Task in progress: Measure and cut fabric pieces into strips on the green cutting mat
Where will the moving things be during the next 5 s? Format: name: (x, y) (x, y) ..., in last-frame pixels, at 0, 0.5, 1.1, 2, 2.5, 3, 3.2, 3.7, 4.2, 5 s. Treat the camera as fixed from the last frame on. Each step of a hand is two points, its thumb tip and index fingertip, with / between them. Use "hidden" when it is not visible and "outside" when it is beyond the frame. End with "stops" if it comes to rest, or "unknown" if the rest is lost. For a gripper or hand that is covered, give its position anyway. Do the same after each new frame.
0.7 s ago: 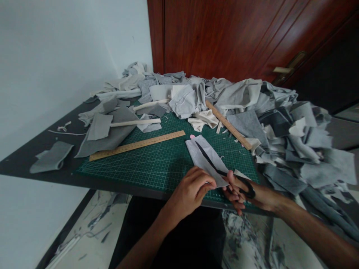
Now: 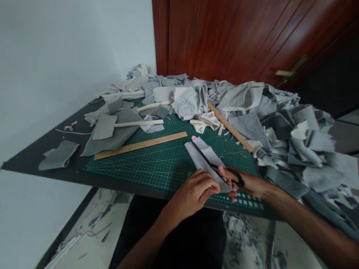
black tailor scissors: (218, 167) (210, 148) (205, 137) (206, 141) (204, 143) (203, 145) (203, 145) (202, 145) stops
light grey fabric piece: (205, 161) (194, 132) (194, 118) (199, 121) (197, 117) (192, 117) (192, 118) (192, 119) stops
left hand: (216, 189)/(219, 194) (193, 159)/(194, 148) (197, 111)/(198, 117) (196, 114)/(196, 124) (198, 117)/(197, 125) (196, 120)/(192, 115) (195, 120)/(195, 115) (195, 121)/(194, 122) stops
right hand: (220, 168)/(227, 187) (224, 158)/(207, 166) (220, 147)/(201, 153) (219, 155)/(200, 157) (213, 158)/(196, 159) (212, 159)/(196, 161) (213, 159)/(196, 162) (214, 160)/(198, 163) (213, 162)/(199, 164) (211, 165)/(199, 166)

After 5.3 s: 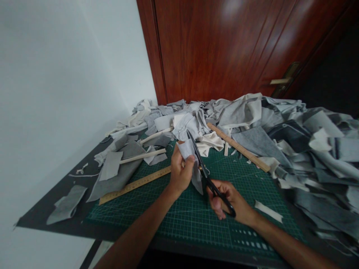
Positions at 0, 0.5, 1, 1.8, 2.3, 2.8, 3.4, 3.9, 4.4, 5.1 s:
black tailor scissors: (206, 178) (235, 159) (243, 163) (225, 179) (258, 153) (232, 167) (216, 173) (217, 171) (276, 147) (252, 153)
light grey fabric piece: (189, 154) (187, 159) (189, 168) (184, 159) (229, 129) (252, 134) hidden hidden hidden hidden
small pale grey fabric offcut: hidden (188, 180) (188, 180) (188, 180) (185, 164) (184, 165) (185, 158) (185, 153) hidden hidden
left hand: (193, 152)/(193, 153) (179, 139)/(176, 142) (184, 151)/(194, 149) (171, 146)/(171, 154) (173, 147)/(171, 157) (177, 150)/(172, 160) (178, 147)/(179, 159) (176, 146)/(178, 158) (180, 147)/(181, 160) (188, 148)/(182, 164)
right hand: (212, 202)/(212, 200) (227, 163)/(229, 171) (226, 169)/(229, 162) (245, 174)/(234, 167) (251, 155)/(250, 154) (248, 165)/(243, 154) (237, 169)/(233, 167) (236, 171)/(232, 165) (260, 150)/(264, 150) (242, 154)/(249, 155)

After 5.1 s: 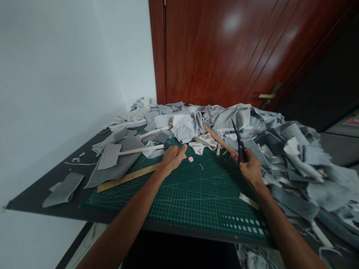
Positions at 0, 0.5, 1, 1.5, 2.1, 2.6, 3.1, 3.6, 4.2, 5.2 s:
black tailor scissors: (240, 143) (235, 146) (244, 149) (257, 154) stops
long yellow wooden ruler: (143, 172) (145, 171) (130, 186) (120, 179) stops
cream white cloth: (204, 143) (204, 143) (204, 143) (202, 142) (254, 131) (310, 102) (320, 111) (238, 142) (211, 150) (219, 194)
pink tailor's chalk: (191, 159) (191, 159) (191, 159) (188, 163) (175, 150) (162, 147) stops
left hand: (186, 145)/(179, 159) (187, 158)/(189, 157) (170, 148)/(177, 148) (190, 163)/(195, 163) (175, 152)/(178, 152) (176, 160)/(178, 151) (235, 182)/(236, 165) (203, 154)/(209, 153) (189, 142)/(193, 146) (204, 141)/(191, 134)
right hand: (232, 153)/(237, 155) (234, 160)/(241, 154) (247, 156)/(248, 151) (211, 142)/(211, 142) (282, 117)/(268, 123) outside/(337, 95) outside/(346, 100) (252, 112)/(252, 119) (223, 145)/(235, 120) (264, 159)/(260, 174)

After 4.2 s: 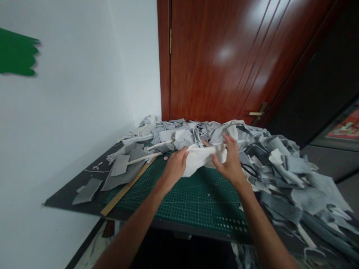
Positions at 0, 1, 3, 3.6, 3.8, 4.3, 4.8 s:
orange-brown wooden ruler: (208, 145) (208, 145) (218, 154) (200, 162) (188, 182) (194, 173) (191, 172)
cream white cloth: (203, 158) (201, 182) (192, 178) (190, 177) (189, 176) (189, 178) (188, 179)
left hand: (187, 152)/(191, 156) (194, 150)/(187, 146) (181, 182)/(180, 168) (186, 190)/(188, 194) (188, 194)/(189, 195) (189, 197)/(190, 197) (194, 199)/(200, 194)
right hand: (213, 154)/(221, 135) (231, 161)/(235, 173) (227, 165)/(225, 161) (219, 161)/(211, 153) (210, 171)/(202, 165) (201, 177)/(198, 174) (198, 173)/(195, 173)

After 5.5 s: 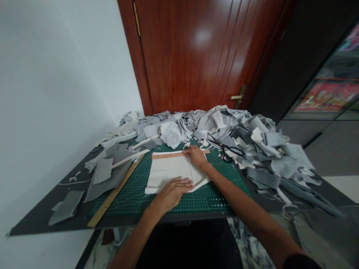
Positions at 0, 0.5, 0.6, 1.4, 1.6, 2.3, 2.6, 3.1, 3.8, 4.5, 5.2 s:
orange-brown wooden ruler: (181, 154) (188, 160) (189, 161) (187, 154) (187, 153) (187, 152) stops
cream white cloth: (177, 172) (183, 176) (183, 178) (184, 175) (184, 174) (184, 174) (184, 174) (185, 174) (187, 170) stops
left hand: (185, 190)/(196, 190) (189, 197)/(200, 198) (189, 197)/(200, 198) (191, 197)/(200, 198) (191, 197)/(200, 198) (191, 197)/(201, 197) (192, 196)/(200, 196) (193, 197)/(201, 197) (177, 152)/(181, 149) (176, 151)/(180, 149) (175, 150)/(178, 150)
right hand: (186, 153)/(183, 154) (193, 161)/(191, 161) (193, 162)/(191, 162) (191, 154)/(189, 155) (191, 153)/(189, 154) (191, 152)/(188, 153) (190, 151)/(188, 153) (190, 150)/(187, 152) (192, 151)/(188, 152) (202, 149)/(200, 147) (202, 148)/(200, 149)

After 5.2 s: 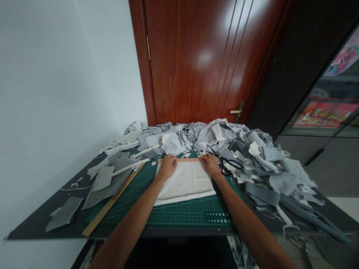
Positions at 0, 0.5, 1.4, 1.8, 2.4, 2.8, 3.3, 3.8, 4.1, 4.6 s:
long yellow wooden ruler: (117, 196) (117, 196) (117, 196) (136, 189) (165, 180) (185, 181) (186, 189) (186, 201) (187, 205) (188, 211)
cream white cloth: (185, 180) (185, 180) (185, 180) (185, 180) (185, 180) (185, 180) (182, 181) (183, 185) (183, 187) (183, 190)
left hand: (175, 161)/(178, 161) (175, 167)/(179, 160) (145, 174)/(148, 171) unknown
right hand: (202, 160)/(200, 160) (201, 160)/(199, 160) (199, 160)/(195, 159) (195, 160)/(190, 159) (185, 170)/(179, 167) (191, 182)/(187, 181) (186, 190)/(181, 190) (185, 201)/(179, 201) (186, 205)/(179, 205) (187, 210)/(179, 208)

